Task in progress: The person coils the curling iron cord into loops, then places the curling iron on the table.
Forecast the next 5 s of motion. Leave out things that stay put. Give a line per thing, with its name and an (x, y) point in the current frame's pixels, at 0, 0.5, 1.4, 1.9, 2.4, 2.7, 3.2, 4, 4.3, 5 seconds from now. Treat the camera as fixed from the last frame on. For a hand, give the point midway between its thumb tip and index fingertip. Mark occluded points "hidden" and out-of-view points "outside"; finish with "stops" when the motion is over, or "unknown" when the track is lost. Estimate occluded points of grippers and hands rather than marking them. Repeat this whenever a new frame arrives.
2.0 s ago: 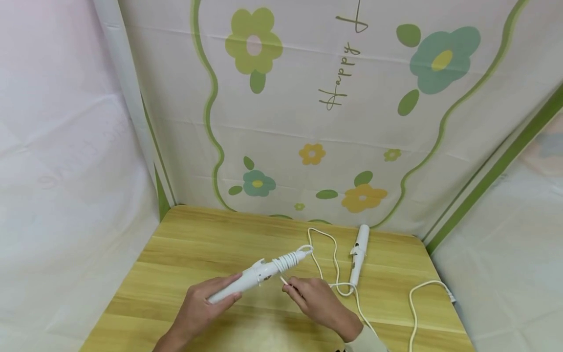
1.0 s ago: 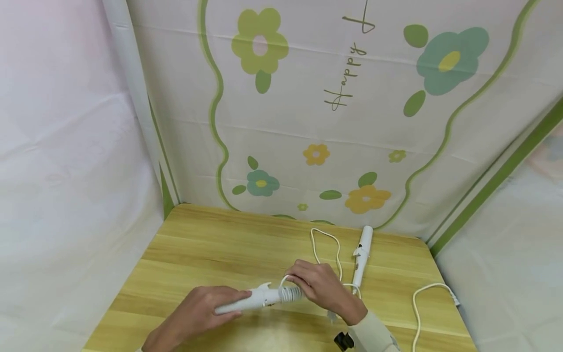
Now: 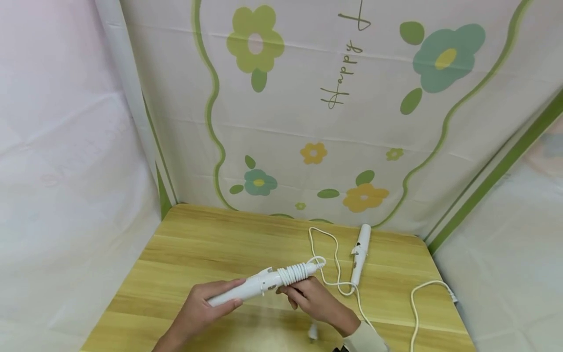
white curling iron with cord: (264, 282) (257, 271) (246, 263) (239, 265) (268, 314) (271, 321) (263, 280) (264, 288) (265, 292) (265, 300)
left hand: (240, 295) (239, 287) (230, 278) (226, 280) (251, 322) (253, 327) (241, 296) (249, 301) (250, 307) (252, 312)
right hand: (280, 294) (284, 295) (288, 290) (288, 288) (288, 283) (292, 285) (286, 298) (286, 301) (284, 299) (280, 300)

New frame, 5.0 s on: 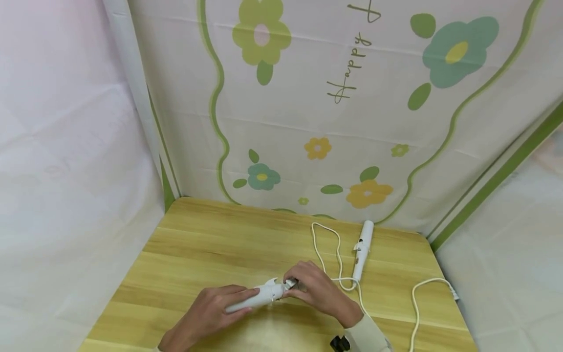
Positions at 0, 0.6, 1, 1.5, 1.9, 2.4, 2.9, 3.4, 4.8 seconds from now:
white curling iron with cord: (267, 294) (264, 293) (254, 280) (237, 263) (229, 259) (226, 257) (225, 260) stops
left hand: (254, 305) (248, 305) (234, 290) (220, 273) (214, 269) (211, 269) (211, 270) (209, 270) (240, 262)
right hand: (283, 294) (280, 291) (269, 280) (251, 263) (242, 257) (236, 256) (238, 261) (238, 262) (272, 255)

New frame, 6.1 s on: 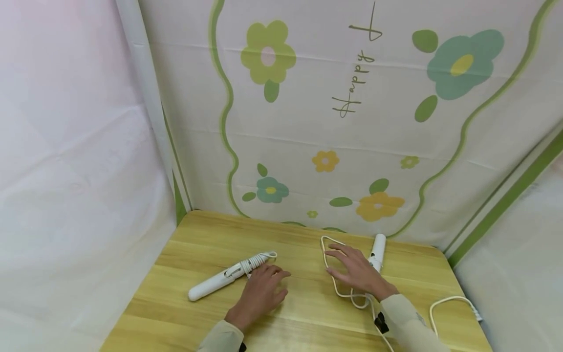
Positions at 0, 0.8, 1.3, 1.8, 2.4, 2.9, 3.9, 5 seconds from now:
left hand: (288, 285) (307, 293) (316, 294) (323, 296) (331, 301) (342, 304) (353, 309) (353, 312)
right hand: (327, 264) (350, 261) (363, 256) (375, 252) (383, 248) (383, 246) (385, 248) (381, 254)

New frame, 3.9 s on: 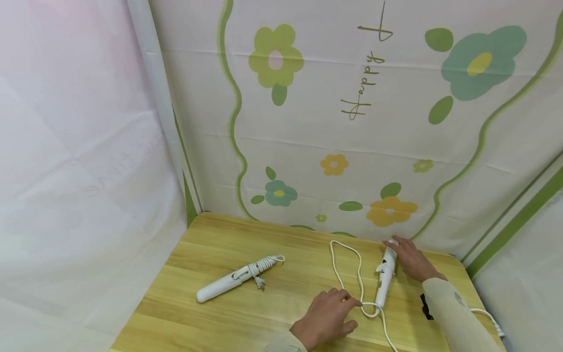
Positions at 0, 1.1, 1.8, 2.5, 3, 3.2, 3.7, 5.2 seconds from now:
white curling iron with cord: (386, 274) (385, 276) (375, 278) (372, 278) (367, 285) (360, 286) (351, 279) (371, 271)
left hand: (362, 318) (362, 320) (356, 312) (340, 307) (325, 304) (317, 301) (298, 281) (286, 263)
right hand: (397, 254) (393, 261) (389, 267) (390, 273) (386, 282) (382, 284) (372, 287) (396, 287)

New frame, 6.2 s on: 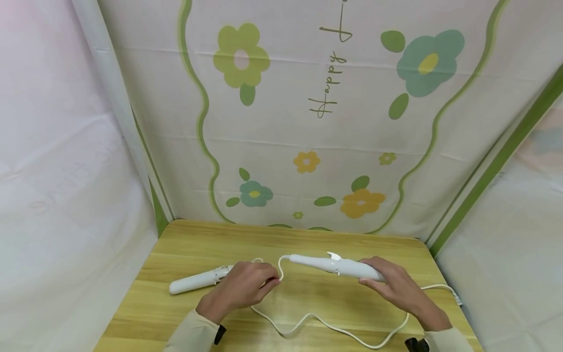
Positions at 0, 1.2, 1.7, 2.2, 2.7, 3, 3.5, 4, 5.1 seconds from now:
white curling iron with cord: (339, 267) (327, 271) (332, 264) (335, 255) (339, 252) (333, 267) (329, 282) (329, 275) (333, 265)
left hand: (278, 287) (284, 266) (288, 274) (284, 269) (284, 273) (284, 270) (281, 262) (282, 272) (287, 274)
right hand: (361, 276) (350, 279) (353, 274) (357, 266) (361, 265) (354, 277) (351, 287) (353, 281) (356, 275)

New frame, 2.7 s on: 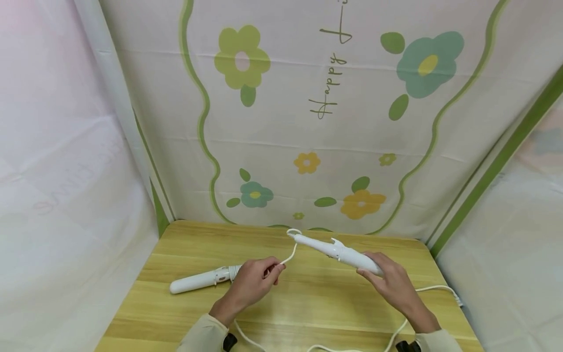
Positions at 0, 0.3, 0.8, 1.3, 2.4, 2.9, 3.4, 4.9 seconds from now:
white curling iron with cord: (340, 252) (333, 267) (329, 282) (330, 276) (333, 265) (335, 259) (341, 252) (332, 282)
right hand: (361, 266) (355, 278) (352, 287) (353, 282) (356, 275) (356, 271) (362, 266) (356, 289)

